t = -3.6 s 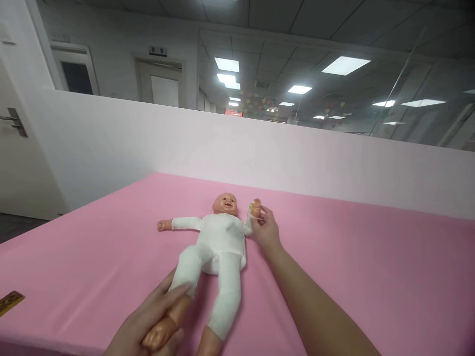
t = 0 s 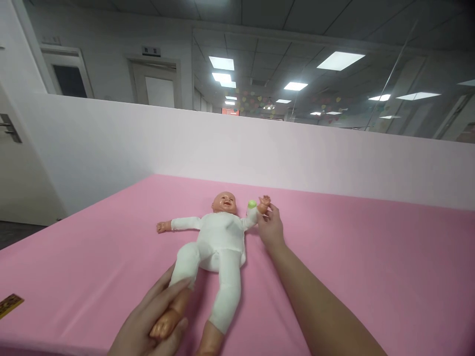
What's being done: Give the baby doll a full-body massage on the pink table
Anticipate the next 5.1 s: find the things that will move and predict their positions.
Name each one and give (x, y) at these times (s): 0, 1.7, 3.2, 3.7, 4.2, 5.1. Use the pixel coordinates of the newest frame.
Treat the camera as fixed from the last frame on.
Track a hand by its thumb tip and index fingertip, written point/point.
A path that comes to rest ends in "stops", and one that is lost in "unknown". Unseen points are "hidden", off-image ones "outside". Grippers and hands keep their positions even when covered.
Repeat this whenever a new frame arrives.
left hand: (180, 309)/(190, 274) (172, 300)/(182, 268) (185, 216)/(183, 212) unknown
right hand: (258, 215)/(265, 205) (273, 221)/(284, 214) (229, 336)/(214, 310) unknown

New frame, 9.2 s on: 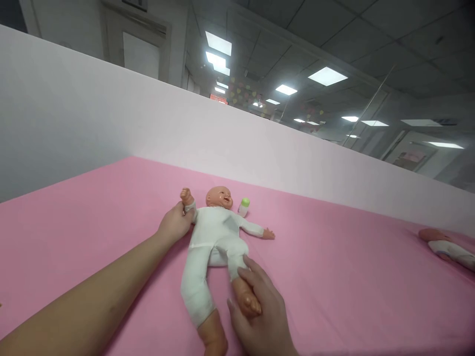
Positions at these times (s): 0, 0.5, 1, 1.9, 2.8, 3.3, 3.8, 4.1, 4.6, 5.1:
left hand: (193, 209)/(190, 210) (182, 206)/(183, 206) (192, 208)/(190, 207) (203, 216)/(210, 204) (198, 207)/(196, 207) (210, 225)/(219, 211) (209, 228)/(221, 213) (208, 216)/(211, 206) (184, 204)/(184, 204) (201, 210)/(202, 204)
right hand: (239, 299)/(240, 272) (231, 338)/(227, 306) (230, 333)/(229, 307) (232, 260)/(238, 238) unknown

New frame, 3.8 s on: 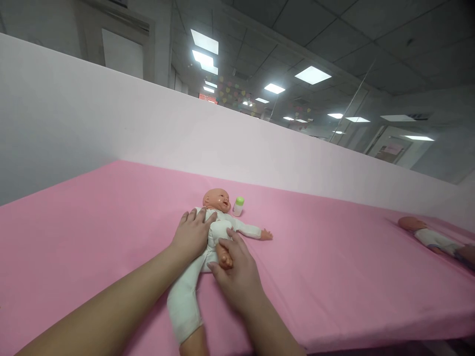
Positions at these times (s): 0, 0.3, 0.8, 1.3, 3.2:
left hand: (205, 229)/(216, 214) (203, 218)/(205, 207) (178, 207)/(178, 207) (196, 212)/(196, 206) (193, 213)/(192, 209)
right hand: (217, 264)/(219, 241) (221, 302)/(229, 275) unknown

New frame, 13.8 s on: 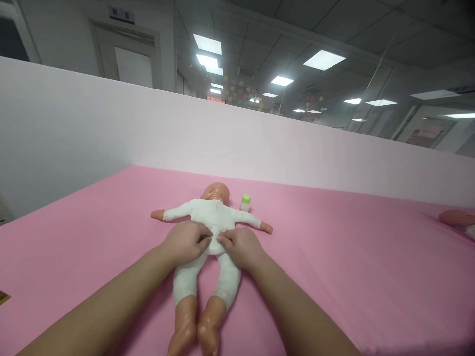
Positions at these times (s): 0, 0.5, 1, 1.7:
right hand: (221, 238)/(220, 244) (219, 242)/(217, 232) (222, 236)/(221, 237) (221, 237)/(220, 226)

